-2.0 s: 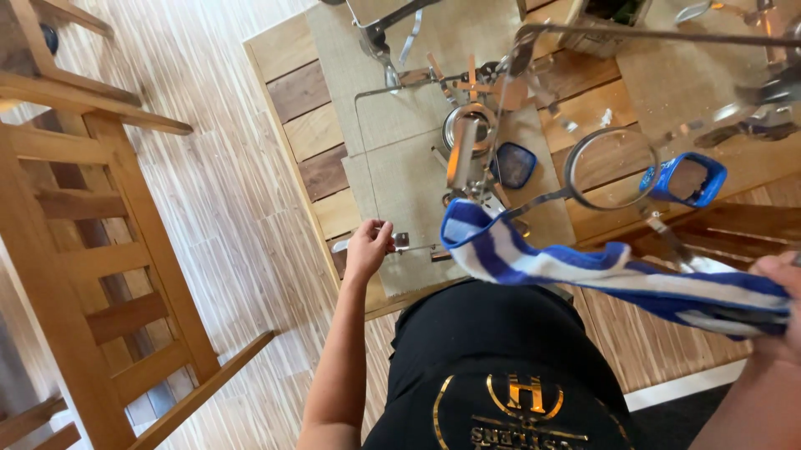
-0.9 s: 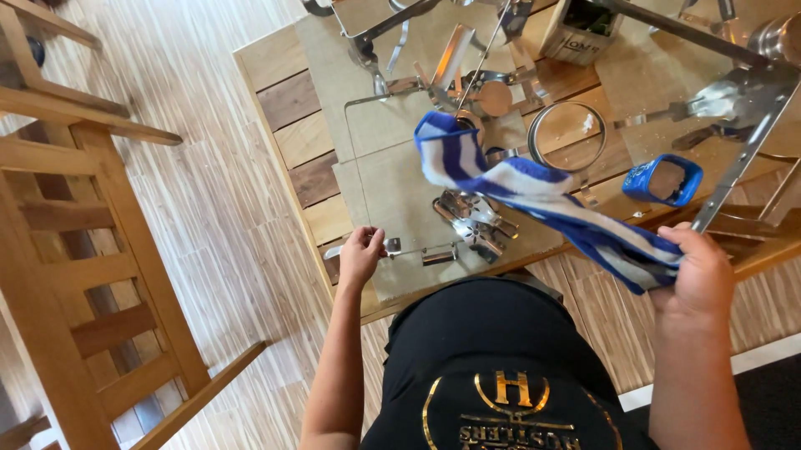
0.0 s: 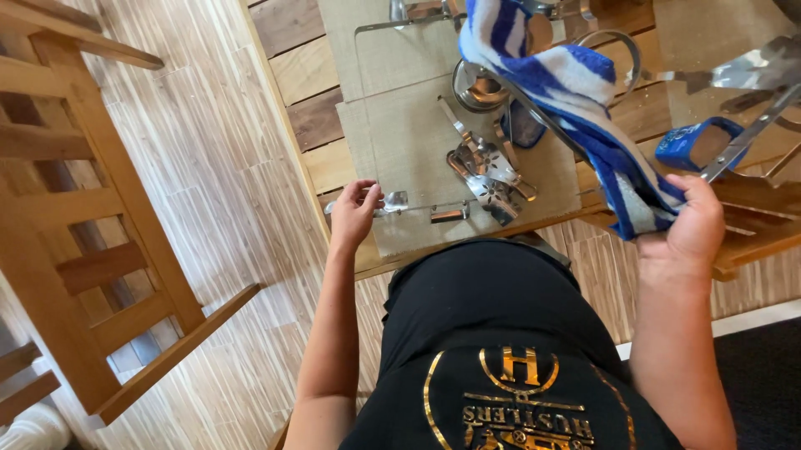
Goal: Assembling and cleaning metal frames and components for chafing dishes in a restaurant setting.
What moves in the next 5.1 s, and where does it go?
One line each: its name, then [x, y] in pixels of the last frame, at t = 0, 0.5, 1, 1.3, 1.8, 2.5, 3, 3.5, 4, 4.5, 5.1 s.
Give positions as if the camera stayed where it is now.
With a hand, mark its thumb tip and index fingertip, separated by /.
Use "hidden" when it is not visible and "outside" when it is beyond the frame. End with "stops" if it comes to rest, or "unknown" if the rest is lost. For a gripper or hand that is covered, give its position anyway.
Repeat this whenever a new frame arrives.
blue and white striped cloth: [582, 112] [671, 114] [629, 148] [596, 158] [604, 167] [593, 129] [645, 192] [646, 201] [621, 194] [603, 166] [552, 42]
steel chafing dish frame with ring: [632, 69] [757, 68] [789, 83] [770, 105] outside [732, 65] [736, 92] [731, 105] [715, 106] [710, 81] outside
steel chafing dish frame with ring: outside outside outside outside outside outside outside outside outside outside [89, 144]
left hand: [376, 186]/[375, 182] [384, 175]/[381, 178] [368, 166]/[366, 173] [365, 177]/[363, 180] [363, 184]/[363, 187] [351, 175]/[345, 179] [367, 6]/[355, 7] outside outside outside [102, 341]/[122, 352]
right hand: [681, 173]/[671, 169] [754, 194]/[735, 187] [718, 235]/[710, 238] [676, 237]/[664, 239] [683, 239]/[685, 245] [689, 198]/[671, 200] [740, 270]/[738, 283] [739, 280]/[737, 289] [723, 265]/[721, 275] [708, 228]/[707, 237] [667, 93]/[649, 98]

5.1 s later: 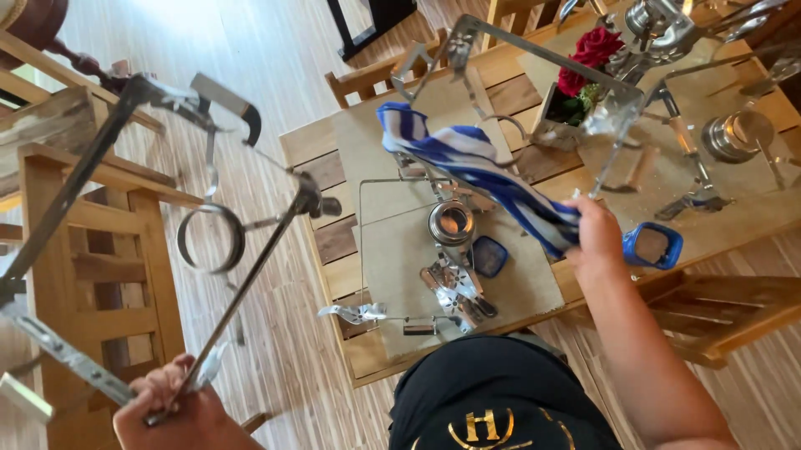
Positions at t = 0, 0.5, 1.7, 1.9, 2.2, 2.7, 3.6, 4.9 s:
blue and white striped cloth: [482, 171] [429, 140] [466, 139] [530, 125] [616, 155] [525, 209] stops
steel chafing dish frame with ring: [511, 119] [419, 96] [407, 151] stops
steel chafing dish frame with ring: [182, 240] [221, 299] [387, 261] [389, 259] [399, 252] [432, 249] [454, 253] [438, 254]
left hand: [142, 396]/[153, 409] outside [315, 367]/[312, 370] [315, 363]/[313, 368] [323, 352]/[320, 357] [342, 344]/[334, 348] [345, 338]/[341, 346] [335, 319]/[337, 346]
right hand: [572, 199]/[563, 203] [502, 124]/[500, 132] [507, 135]/[510, 132] [612, 88]/[591, 84] [662, 121]/[635, 114] [565, 220]/[579, 190] [470, 287]/[458, 285] [501, 273]/[487, 275]

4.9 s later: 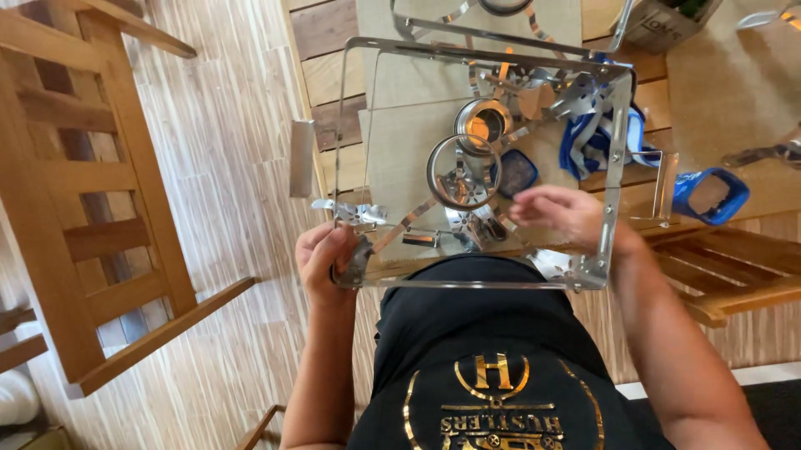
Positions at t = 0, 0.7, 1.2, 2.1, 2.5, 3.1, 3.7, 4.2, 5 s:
steel chafing dish frame with ring: [473, 169] [557, 203] [557, 198] [554, 185] [514, 170] [505, 167] [518, 164] stops
left hand: [336, 231]/[336, 261] [404, 261]/[397, 276] [409, 258]/[392, 276] [412, 235]/[406, 253] [377, 214]/[390, 229] [381, 216]/[378, 203] [400, 224]/[399, 215] [393, 229]/[393, 217] [392, 224]/[391, 219]
right hand: [536, 201]/[518, 199] [434, 246]/[445, 238] [437, 250]/[456, 241] [439, 229]/[453, 225] [423, 270]/[419, 246] [411, 262]/[403, 228] [416, 253]/[409, 222] [413, 256]/[408, 230] [412, 260]/[406, 232]

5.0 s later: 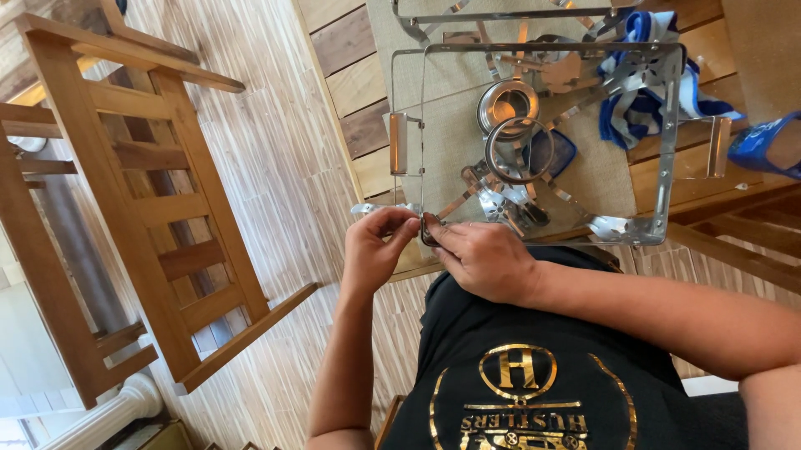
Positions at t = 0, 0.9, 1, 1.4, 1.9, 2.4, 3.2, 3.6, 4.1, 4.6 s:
left hand: [416, 222]/[415, 217] [414, 229]/[414, 220] [414, 228]/[414, 220] [416, 228]/[418, 229] [414, 229]/[410, 222] [417, 228]/[414, 226] [430, 258]/[435, 256] [431, 255]/[438, 255] [432, 256]/[426, 253] [428, 258]/[439, 257]
right hand: [437, 255]/[429, 228] [440, 256]/[425, 234] [441, 255]/[425, 233] [439, 258]/[425, 234] [437, 256]/[427, 233] [437, 255]/[426, 232] [447, 250]/[437, 240] [444, 251]/[431, 245] stops

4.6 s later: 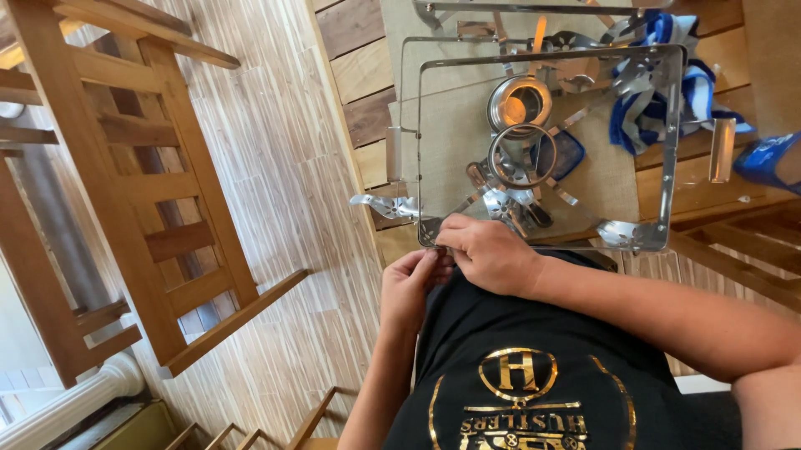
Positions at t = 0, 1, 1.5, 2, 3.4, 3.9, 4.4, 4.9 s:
left hand: [431, 254]/[442, 253] [401, 245]/[405, 243] [415, 189]/[419, 189] [417, 190]/[419, 183] [329, 140]/[325, 132] [632, 217]/[624, 210] [657, 236]/[645, 228] [635, 251]/[612, 244]
right hand: [451, 250]/[438, 245] [460, 260]/[446, 250] [451, 270]/[426, 188] [451, 267]/[430, 188] [668, 184]/[692, 179] [705, 199]/[707, 183] [662, 240]/[660, 237] [642, 273]/[637, 272]

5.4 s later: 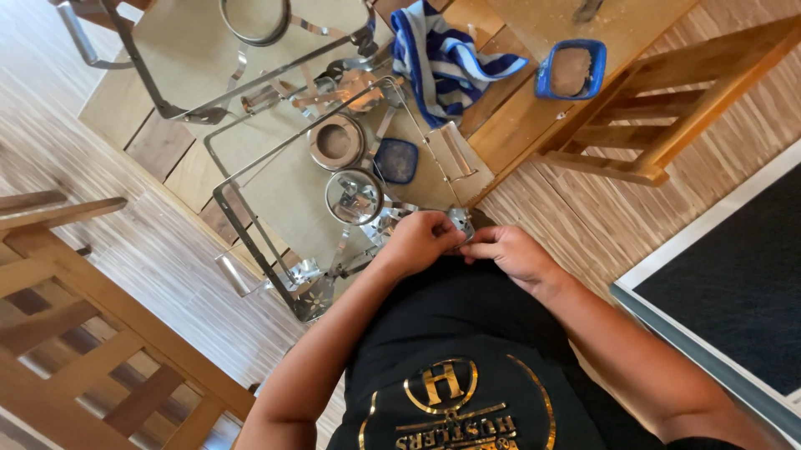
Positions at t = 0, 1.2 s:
left hand: [462, 237]/[450, 237] [310, 207]/[305, 198]
right hand: [467, 251]/[461, 252] [390, 107]/[403, 95]

